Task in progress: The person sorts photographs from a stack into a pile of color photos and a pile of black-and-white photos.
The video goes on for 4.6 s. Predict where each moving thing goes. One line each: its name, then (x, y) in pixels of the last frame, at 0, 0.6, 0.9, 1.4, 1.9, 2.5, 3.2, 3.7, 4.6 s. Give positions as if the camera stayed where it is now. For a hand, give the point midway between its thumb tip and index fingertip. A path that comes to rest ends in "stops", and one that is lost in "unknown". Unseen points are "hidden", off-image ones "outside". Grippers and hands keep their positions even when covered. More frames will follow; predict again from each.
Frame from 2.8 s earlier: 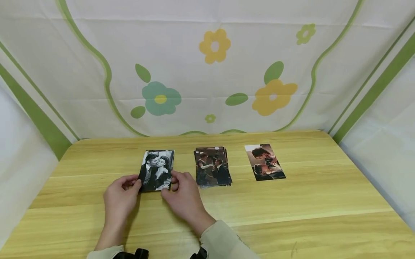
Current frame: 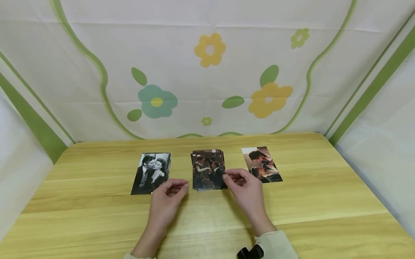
brown-toned color photo of two people facing each other: (209, 170) (209, 170) (209, 170) (209, 170) (210, 170) (209, 168) (209, 165) (213, 162) (265, 159)
left hand: (188, 187) (188, 186) (190, 184) (194, 183) (196, 184) (195, 184) (195, 181) (201, 179) (258, 171)
right hand: (224, 176) (226, 175) (225, 176) (223, 176) (222, 178) (222, 177) (222, 175) (228, 171) (282, 164)

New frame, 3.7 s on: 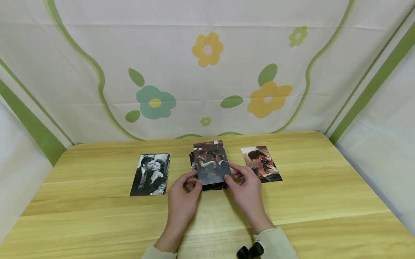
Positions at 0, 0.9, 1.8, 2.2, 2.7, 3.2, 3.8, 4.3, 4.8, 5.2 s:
brown-toned color photo of two people facing each other: (211, 162) (264, 159) (259, 163) stops
left hand: (200, 179) (257, 171) (253, 176) (253, 177) (254, 177) (237, 175) (192, 179) (187, 181) (191, 185) (194, 186)
right hand: (227, 171) (281, 164) (276, 168) (275, 168) (279, 165) (269, 161) (237, 166) (234, 168) (223, 177) (221, 178)

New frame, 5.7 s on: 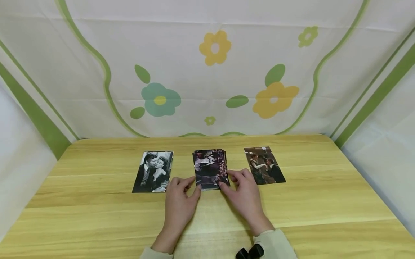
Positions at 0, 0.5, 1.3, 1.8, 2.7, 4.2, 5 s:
color photo with purple and pink flowers: (211, 169) (211, 169) (209, 166) (208, 161) (242, 159) (264, 165) (264, 165)
left hand: (198, 184) (197, 184) (193, 180) (191, 175) (231, 174) (256, 176) (239, 174)
right hand: (223, 179) (222, 178) (221, 175) (221, 172) (259, 164) (281, 169) (256, 164)

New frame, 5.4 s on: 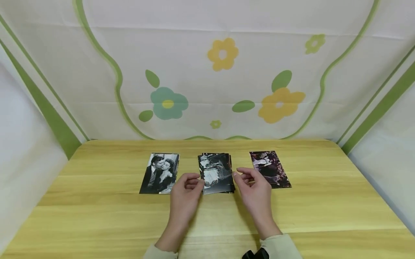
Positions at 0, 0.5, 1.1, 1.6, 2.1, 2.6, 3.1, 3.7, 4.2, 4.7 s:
black-and-white photo with a bright white patch: (216, 173) (216, 173) (216, 173) (216, 173) (216, 172) (216, 171) (215, 165) (201, 166) (165, 168) (159, 172)
left hand: (202, 180) (199, 184) (203, 186) (205, 187) (204, 186) (204, 184) (199, 177) (183, 175) (146, 178) (139, 181)
right hand: (235, 172) (237, 175) (234, 178) (231, 179) (229, 180) (228, 179) (231, 173) (215, 178) (179, 179) (169, 182)

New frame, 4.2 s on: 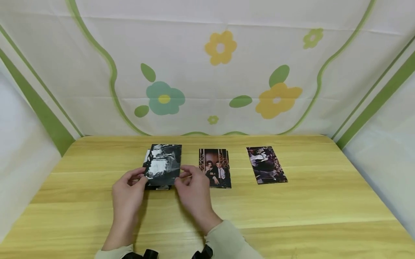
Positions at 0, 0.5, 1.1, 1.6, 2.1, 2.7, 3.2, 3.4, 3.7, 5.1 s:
left hand: (143, 174) (135, 177) (133, 178) (140, 170) (171, 170) (198, 175) (202, 181) (202, 182) (203, 182) (198, 177)
right hand: (176, 175) (167, 178) (169, 177) (170, 183) (208, 176) (232, 173) (228, 175) (227, 176) (224, 177) (226, 174)

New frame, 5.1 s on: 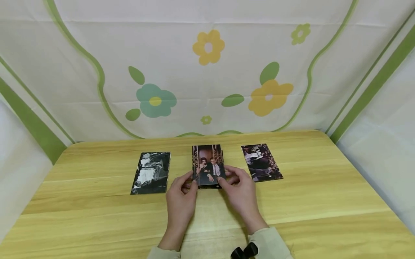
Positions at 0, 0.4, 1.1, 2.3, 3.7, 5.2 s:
reddish color photo of a seated couple: (208, 165) (208, 164) (209, 162) (264, 158) (260, 163) (260, 163)
left hand: (193, 178) (193, 178) (193, 175) (256, 170) (250, 174) (189, 183)
right hand: (221, 174) (222, 173) (223, 172) (281, 161) (266, 161) (226, 174)

